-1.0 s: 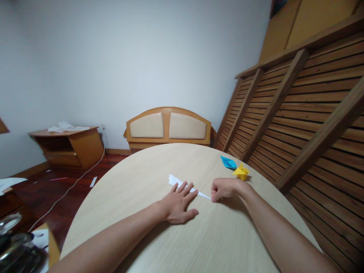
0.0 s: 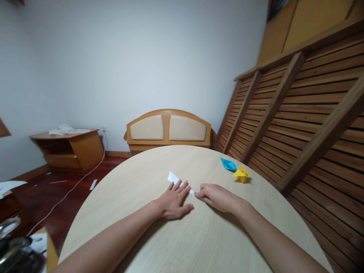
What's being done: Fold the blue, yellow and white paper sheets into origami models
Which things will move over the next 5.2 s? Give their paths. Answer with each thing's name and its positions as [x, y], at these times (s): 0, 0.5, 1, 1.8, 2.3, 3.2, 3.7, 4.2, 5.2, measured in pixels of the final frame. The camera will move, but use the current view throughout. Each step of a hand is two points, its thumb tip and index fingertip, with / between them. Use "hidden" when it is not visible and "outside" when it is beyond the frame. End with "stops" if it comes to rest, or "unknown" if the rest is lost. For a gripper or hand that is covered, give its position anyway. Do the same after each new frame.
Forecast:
white paper sheet (paper airplane): [182, 184] [183, 185] [179, 182] [180, 182] [181, 183] [186, 189] [187, 192] [189, 189] [217, 168]
left hand: [194, 206]/[192, 187] [191, 201]/[191, 186] [190, 201]/[190, 186] [184, 192]/[186, 182] [178, 189]/[181, 175] [181, 192]/[185, 184] [181, 190]/[186, 189] [180, 188]/[180, 189] [179, 192]/[179, 184]
right hand: [199, 197]/[199, 203] [206, 201]/[207, 209] [193, 200]/[189, 191] [193, 199]/[186, 192] [194, 197]/[186, 192] [202, 194]/[198, 196] [201, 199]/[192, 195] [201, 189]/[199, 191] [233, 181]/[233, 186]

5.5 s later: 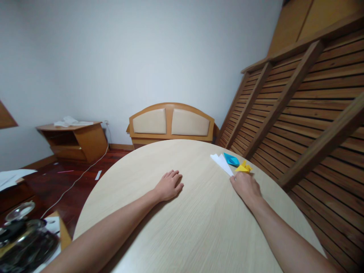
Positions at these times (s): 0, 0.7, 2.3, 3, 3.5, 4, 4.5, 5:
white paper sheet (paper airplane): [222, 164] [223, 165] [223, 165] [223, 165] [223, 165] [190, 172] [185, 178] [186, 178]
left hand: [182, 184]/[182, 177] [190, 198]/[191, 180] unknown
right hand: [234, 176]/[237, 180] [198, 193]/[201, 177] unknown

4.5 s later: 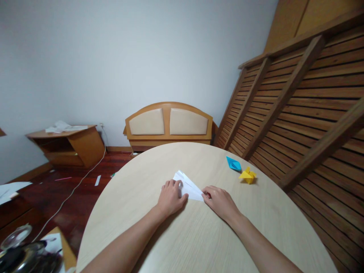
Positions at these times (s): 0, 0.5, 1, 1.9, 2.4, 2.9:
white paper sheet (paper airplane): [188, 187] [189, 187] [190, 186] [194, 173] [194, 174] [193, 196]
left hand: [186, 194]/[181, 184] [184, 191]/[182, 186] [183, 192]/[181, 184] [192, 202]/[190, 197] [190, 197]/[194, 198] [205, 218]/[213, 217]
right hand: [204, 193]/[203, 196] [204, 190]/[199, 189] [204, 189]/[204, 193] [214, 177]/[212, 177] [213, 180]/[209, 177] [211, 181]/[209, 177]

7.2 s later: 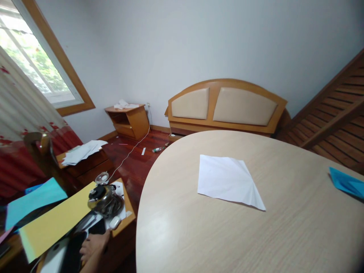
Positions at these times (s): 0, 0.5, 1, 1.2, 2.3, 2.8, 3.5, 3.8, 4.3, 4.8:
yellow origami paper: hidden hidden [298, 186] [267, 195] [267, 204] [277, 206] [279, 221] [283, 224] [285, 226] [288, 229]

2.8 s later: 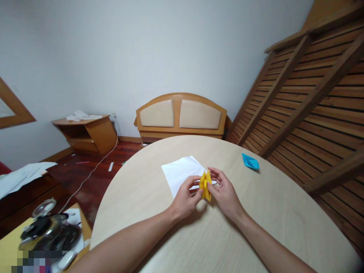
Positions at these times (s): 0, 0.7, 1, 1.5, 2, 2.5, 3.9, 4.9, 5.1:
yellow origami paper: [205, 185] [207, 195] [208, 196] [208, 197] [209, 198] [210, 200] [206, 191] [199, 184] [200, 187]
left hand: [207, 190]/[206, 180] [205, 190]/[205, 189] [204, 192]/[206, 191] [206, 190]/[205, 190] [205, 194]/[207, 195] [206, 194]/[207, 195] [201, 191]/[205, 193] [198, 182]/[196, 182] [198, 183]/[195, 185]
right hand: [205, 181]/[208, 169] [208, 187]/[211, 176] [207, 191]/[210, 177] [211, 188]/[213, 186] [213, 188]/[206, 192] [212, 195]/[207, 193] [205, 195]/[204, 198] [209, 197]/[200, 188] [209, 195]/[201, 188]

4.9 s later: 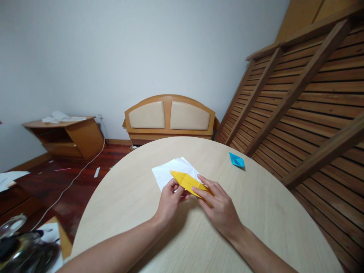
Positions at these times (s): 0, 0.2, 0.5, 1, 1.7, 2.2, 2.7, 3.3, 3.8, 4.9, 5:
yellow origami paper: [190, 184] [191, 187] [191, 187] [190, 187] [191, 188] [196, 194] [196, 194] [198, 194] [201, 194] [197, 192] [197, 193]
left hand: [188, 182]/[187, 183] [188, 183]/[186, 185] [190, 185]/[188, 186] [189, 184]/[185, 186] [192, 187]/[190, 185] [192, 189]/[191, 189] [191, 187]/[190, 187] [193, 189]/[192, 187] [188, 182]/[183, 186] [197, 191]/[194, 186] [197, 191]/[192, 187]
right hand: [200, 196]/[190, 188] [199, 195]/[192, 188] [196, 197]/[196, 194] [196, 201]/[194, 200] [200, 195]/[198, 189] [207, 192]/[202, 189] [205, 194]/[200, 191] [207, 191]/[204, 191] [212, 182]/[212, 182] [204, 189]/[205, 184] [204, 190]/[203, 187]

